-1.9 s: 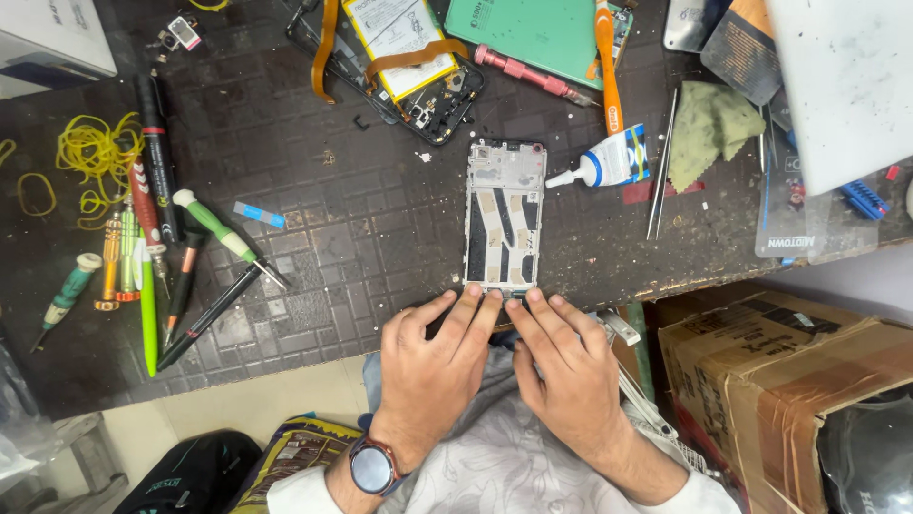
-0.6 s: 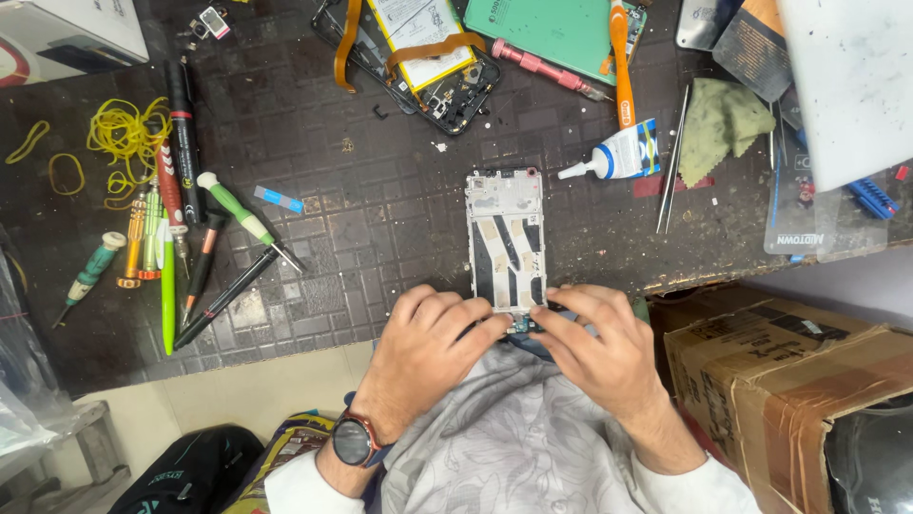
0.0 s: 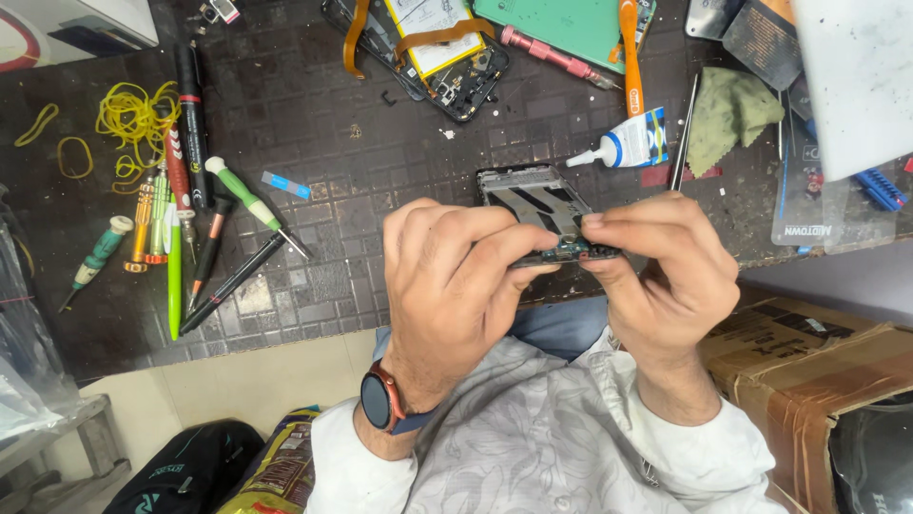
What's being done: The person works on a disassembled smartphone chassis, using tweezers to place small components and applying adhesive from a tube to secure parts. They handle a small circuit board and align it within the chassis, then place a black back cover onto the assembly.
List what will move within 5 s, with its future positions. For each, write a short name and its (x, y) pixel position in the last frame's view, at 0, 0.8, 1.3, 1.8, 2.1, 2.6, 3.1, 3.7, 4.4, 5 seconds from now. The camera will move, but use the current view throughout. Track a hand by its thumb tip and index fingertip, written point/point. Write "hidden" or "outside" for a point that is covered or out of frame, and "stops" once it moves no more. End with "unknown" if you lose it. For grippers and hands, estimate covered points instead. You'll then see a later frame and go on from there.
silver smartphone chassis: (542, 214) (523, 234) (498, 258) (509, 260) (517, 259) (514, 250) stops
left hand: (546, 266)/(541, 238) (503, 313)/(503, 285) (456, 312)/(452, 278) (463, 303)/(461, 273) (472, 292)/(467, 258) (464, 269)/(454, 223) (459, 262)/(444, 227) (479, 304)/(460, 277) (578, 455)/(563, 432) (606, 451)/(584, 436)
right hand: (574, 249)/(601, 227) (561, 267)/(563, 262) (496, 316)/(498, 312) (498, 324)/(501, 319) (509, 327)/(505, 313) (522, 313)/(521, 297) (520, 308)/(514, 297) (519, 310)/(511, 300) (523, 309)/(510, 299) (525, 303)/(513, 293)

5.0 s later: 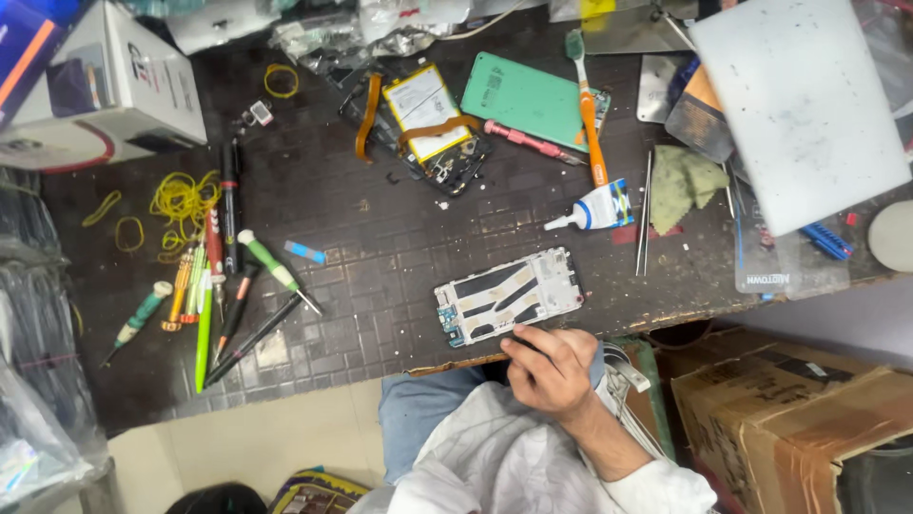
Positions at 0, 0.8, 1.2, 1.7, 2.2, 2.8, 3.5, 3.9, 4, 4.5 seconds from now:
silver smartphone chassis: (508, 297) (504, 299) (508, 301) (489, 312) (456, 305) (337, 295) (353, 284) (406, 284) (434, 278) (487, 283)
white rectangular work pad: (800, 110) (800, 110) (800, 110) (800, 110) (796, 85) (577, 368) (513, 275) (502, 274) stops
left hand: (582, 474)/(565, 464) (487, 347)/(457, 260) (495, 348)/(469, 271) (483, 358)/(448, 289) (460, 355)/(408, 288) (379, 354)/(294, 297) (390, 339)/(315, 283) (431, 339)/(368, 284) (455, 334)/(391, 278) (497, 333)/(435, 276)
right hand: (516, 352)/(504, 342) (515, 361)/(504, 355) (546, 369)/(546, 370) (610, 148)/(653, 82) (764, 179)/(794, 138) (631, 417)/(639, 429) (544, 337)/(528, 332) (593, 265)/(584, 254) (602, 190)/(593, 170) (630, 100)/(600, 83)

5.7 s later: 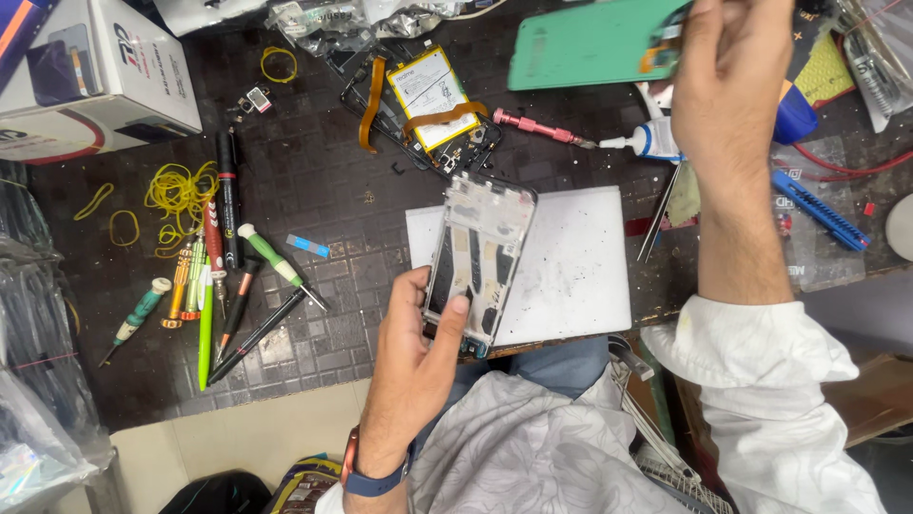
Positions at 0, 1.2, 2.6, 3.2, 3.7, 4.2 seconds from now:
silver smartphone chassis: (476, 266) (443, 272) (501, 266) (512, 266) (518, 266) (529, 257)
black phone screen with green backing: (606, 43) (594, 272) (572, 299) (567, 282) (575, 281) (584, 270)
left hand: (462, 302)/(445, 277) (424, 313)/(468, 264) (472, 309)/(532, 278) (482, 314)/(531, 288) (499, 314)/(533, 262) (535, 324)/(520, 250)
right hand: (707, 5)/outside (617, 346)/(610, 278) (544, 361)/(548, 293) (544, 341)/(556, 296) (552, 340)/(564, 292) (561, 336)/(563, 277)

